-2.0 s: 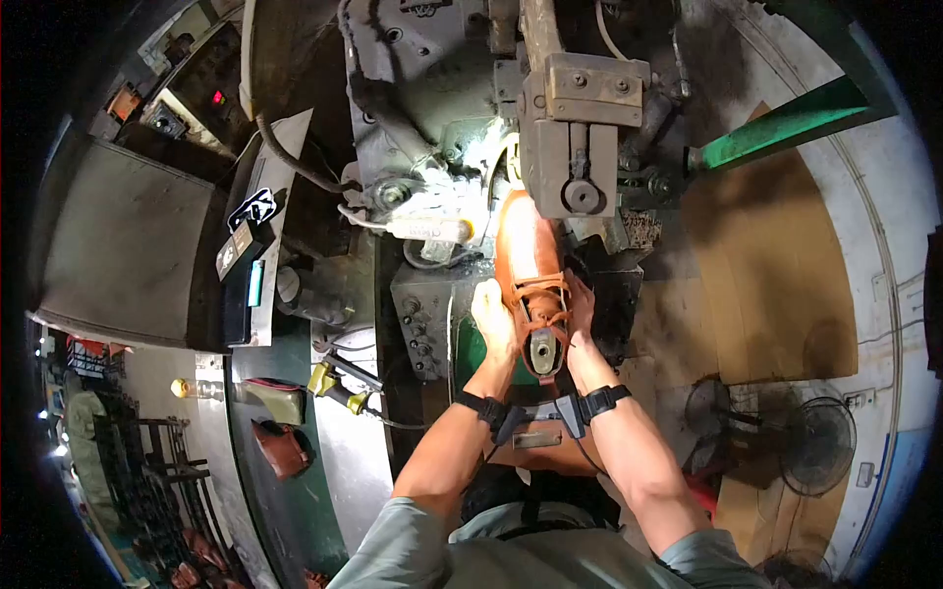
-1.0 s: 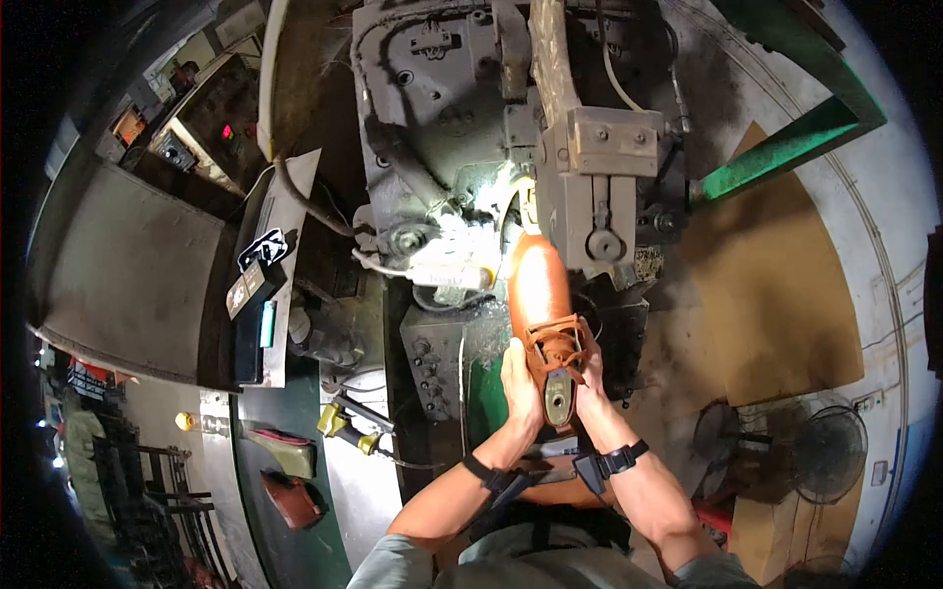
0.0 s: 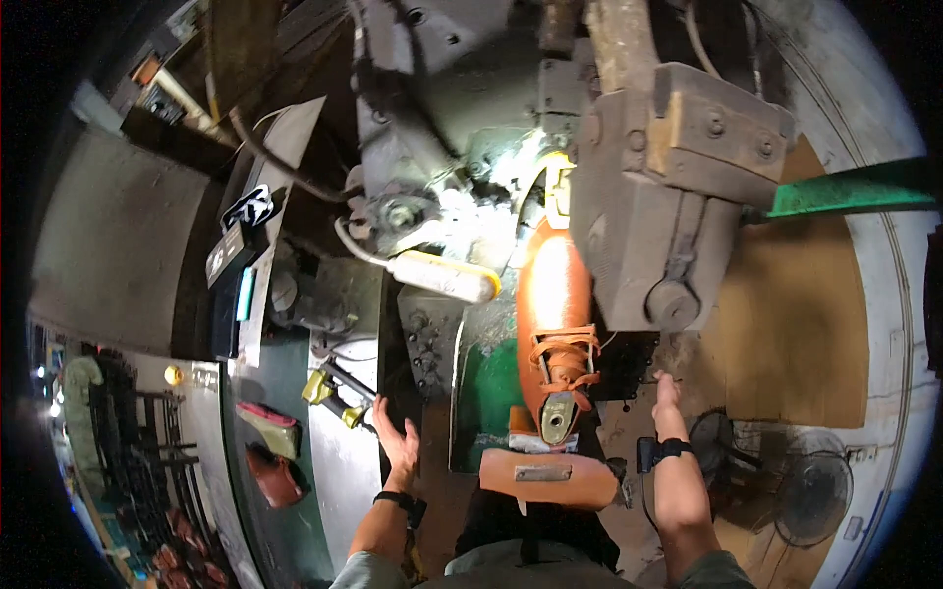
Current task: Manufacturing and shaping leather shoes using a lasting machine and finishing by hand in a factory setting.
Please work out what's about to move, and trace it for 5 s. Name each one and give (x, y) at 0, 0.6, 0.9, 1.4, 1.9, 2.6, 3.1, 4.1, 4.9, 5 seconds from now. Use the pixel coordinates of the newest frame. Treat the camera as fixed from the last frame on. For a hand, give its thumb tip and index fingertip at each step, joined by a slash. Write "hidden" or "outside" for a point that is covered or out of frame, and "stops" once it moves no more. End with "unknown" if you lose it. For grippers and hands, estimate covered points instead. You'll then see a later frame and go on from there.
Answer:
brown leather shoe on last: (556, 324) (556, 324) (567, 343) (557, 350) (544, 346) (394, 500) (274, 572) (291, 582) stops
brown leather shoe upper: (273, 476) (272, 493) (253, 487) (251, 477) (324, 455) (310, 454) (310, 454) (453, 510) (534, 457) (542, 457)
green shoe last: (271, 428) (271, 428) (271, 428) (269, 462) (299, 533) (293, 524) (343, 491) (386, 545) (485, 516) (496, 528)
left hand: (408, 422)/(384, 399) (298, 503)/(286, 502) (262, 450)/(272, 449) (310, 457)/(303, 459) (356, 485)/(350, 476) (306, 459)/(346, 446) (310, 525)/(299, 526) (393, 474)/(416, 475) (454, 454)/(476, 453) (478, 441)/(495, 441)
right hand: (656, 371)/(667, 372) (676, 357)/(653, 345) (547, 376)/(625, 340) (553, 368)/(617, 340) (538, 372)/(599, 339) (452, 507)/(431, 489) (375, 444)/(387, 422) (560, 455)/(526, 442) (614, 368)/(595, 370) (610, 349)/(597, 366)

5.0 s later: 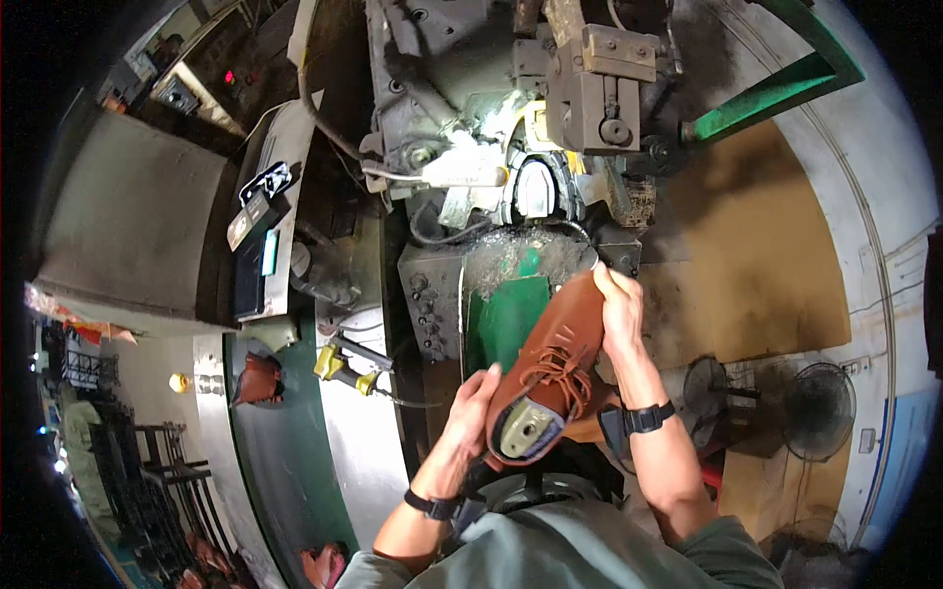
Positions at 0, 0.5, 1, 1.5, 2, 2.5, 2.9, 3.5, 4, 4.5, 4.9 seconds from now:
brown leather shoe upper: (553, 361) (536, 226) (543, 216) (540, 230) (533, 233) (543, 232) (545, 249) stops
green shoe last: (525, 428) (543, 290) (557, 260) (554, 299) stops
left hand: (490, 365)/(506, 367) (504, 224)/(514, 220) (511, 216)/(518, 214) (509, 236)/(523, 240) (493, 244)/(501, 248) (502, 245)/(511, 250) (466, 270)/(462, 263) (428, 324)/(390, 319) (437, 350)/(433, 356) (426, 364)/(415, 358) (356, 387)/(339, 384)
right hand: (592, 263)/(585, 282) (576, 221)/(556, 226) (577, 216)/(557, 215) (582, 241)/(569, 240) (572, 235)/(556, 236) (578, 235)/(559, 238) (595, 260)/(590, 259) (624, 284)/(649, 277) (623, 332)/(620, 335) (620, 295)/(616, 290) (554, 288)/(597, 242)

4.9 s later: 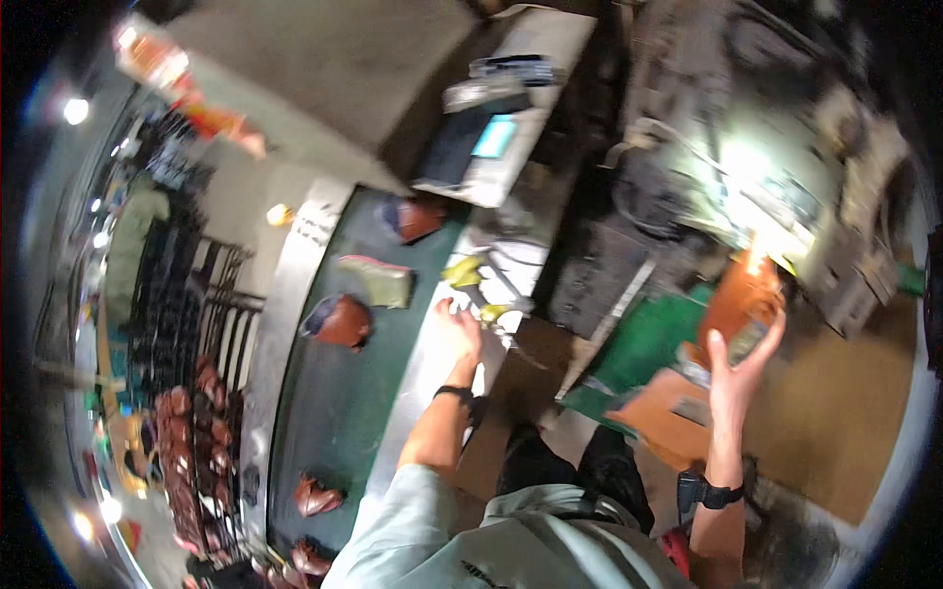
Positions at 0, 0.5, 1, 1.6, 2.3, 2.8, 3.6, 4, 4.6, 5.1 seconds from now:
brown leather shoe upper: (740, 306) (738, 298) (743, 294) (710, 335) (396, 436) (333, 462) (333, 462) (333, 462) hidden hidden
brown leather shoe upper: (337, 320) (337, 320) (337, 320) (337, 320) (337, 320) (318, 360) (628, 399) (653, 399) (710, 293) (719, 270)
green shoe last: (377, 281) (370, 293) (432, 366) (428, 379) (428, 379) (432, 386) (585, 436) (631, 448) (720, 371) (748, 332)
left hand: (467, 309)/(451, 297) (381, 273)/(362, 295) (424, 394)/(422, 351) (618, 336)/(605, 307) (380, 407)/(378, 400) (348, 363)/(327, 354) (561, 384)/(579, 381) (597, 399)/(621, 394) (716, 268)/(714, 267) (725, 236)/(739, 247)
right hand: (732, 332)/(781, 313) (722, 321)/(781, 322) (719, 321)/(776, 320) (714, 362)/(731, 340) (496, 389)/(506, 376) (489, 350)/(500, 349) (730, 393)/(717, 376) (744, 362)/(731, 385) (760, 294)/(736, 291) (772, 279)/(756, 269)

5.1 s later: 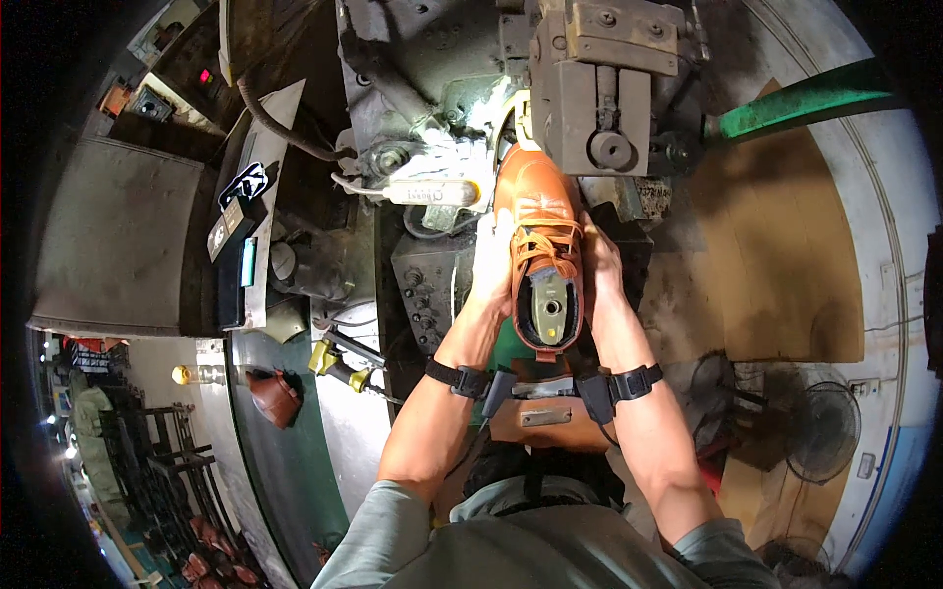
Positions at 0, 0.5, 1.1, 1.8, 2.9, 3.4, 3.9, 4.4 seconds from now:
green shoe last: (550, 306) (550, 317) (540, 324) (545, 326) (537, 324) (543, 330) (541, 319) (531, 325)
left hand: (504, 211)/(535, 208) (499, 228)/(531, 229) (489, 238)/(505, 244) (463, 268)/(463, 264) (495, 230)/(526, 230) (502, 238)/(526, 236) (500, 227)/(523, 225) (488, 234)/(511, 233)
right hand: (591, 218)/(572, 216) (574, 239)/(567, 242) (576, 234)/(562, 232) (590, 248)/(567, 251) (585, 239)/(565, 239) (590, 242)/(570, 245) (587, 233)/(567, 235) (564, 238)/(557, 237)

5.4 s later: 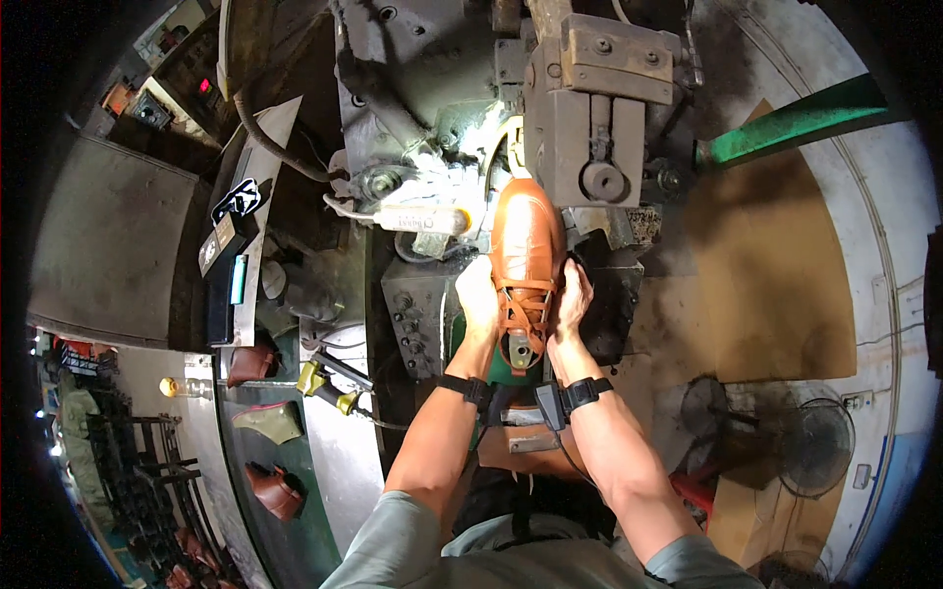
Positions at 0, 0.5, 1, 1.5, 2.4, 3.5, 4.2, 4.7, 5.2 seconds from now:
brown leather shoe upper: (526, 265) (532, 279) (528, 293) (528, 293) (553, 286) (526, 279) (378, 509) outside outside
green shoe last: (520, 349) (536, 357) (533, 372) (533, 372) (604, 305) (541, 303) hidden hidden hidden
brown leather shoe upper: (274, 490) (274, 490) (274, 490) (274, 490) (274, 490) (274, 490) (274, 490) (274, 490) (263, 541)
green shoe last: (270, 421) (270, 421) (270, 421) (270, 421) (278, 455) (337, 477) (337, 477) (371, 450) (397, 437)
left hand: (485, 260)/(496, 275) (459, 281)/(467, 278) (432, 336)/(397, 308) (417, 360)/(397, 354) (290, 438)/(289, 460) (458, 375)/(444, 354) (308, 502)/(316, 484) (319, 546)/(291, 554) (274, 525)/(287, 511)
right hand: (571, 262)/(557, 265) (578, 276)/(555, 276) (612, 297)/(626, 285) (619, 306)/(633, 296) (533, 320)/(590, 293) (515, 323)/(570, 274) (416, 500)/(401, 489) (376, 403)/(392, 394) (396, 427)/(408, 415)

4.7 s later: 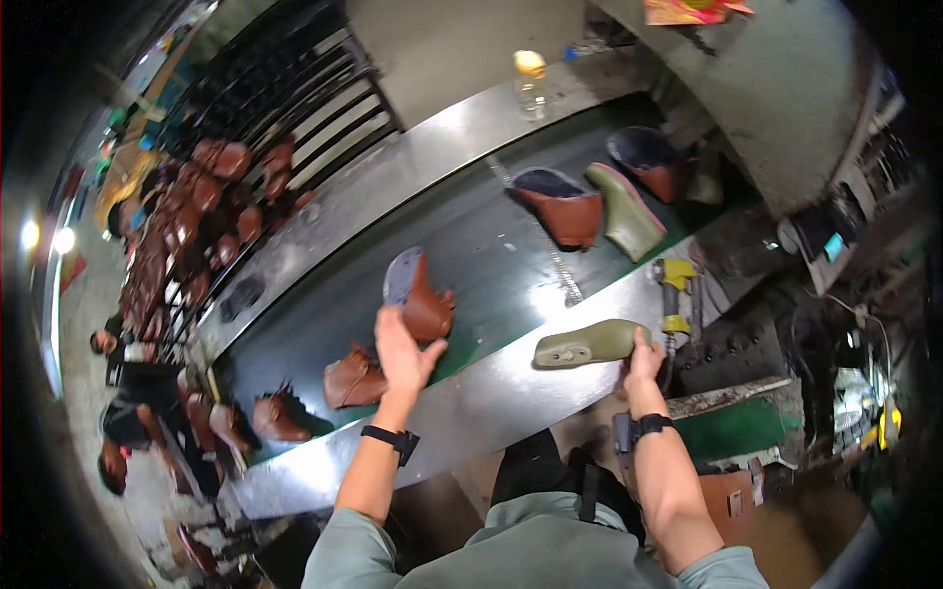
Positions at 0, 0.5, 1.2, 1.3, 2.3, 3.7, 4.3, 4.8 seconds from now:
brown leather shoe upper: (418, 297) (612, 368) (726, 481) (728, 479) (816, 419) (794, 415) (797, 428) (797, 428)
green shoe last: (589, 345) (690, 396) (714, 491) (716, 489) (805, 457) (772, 454) (748, 460) (748, 460)
left hand: (436, 340)/(402, 313) (553, 326)/(571, 330) (711, 443)/(711, 450) (711, 444)/(710, 451) (831, 394)/(824, 395) (798, 385)/(798, 394) (759, 349)/(758, 330) (703, 339)/(698, 311)
right hand: (640, 329)/(646, 336) (683, 384)/(692, 386) (783, 489)/(771, 490) (785, 487)/(770, 493) (828, 434)/(821, 418) (800, 433)/(795, 425) (767, 476)/(767, 480) (759, 487)/(760, 495)

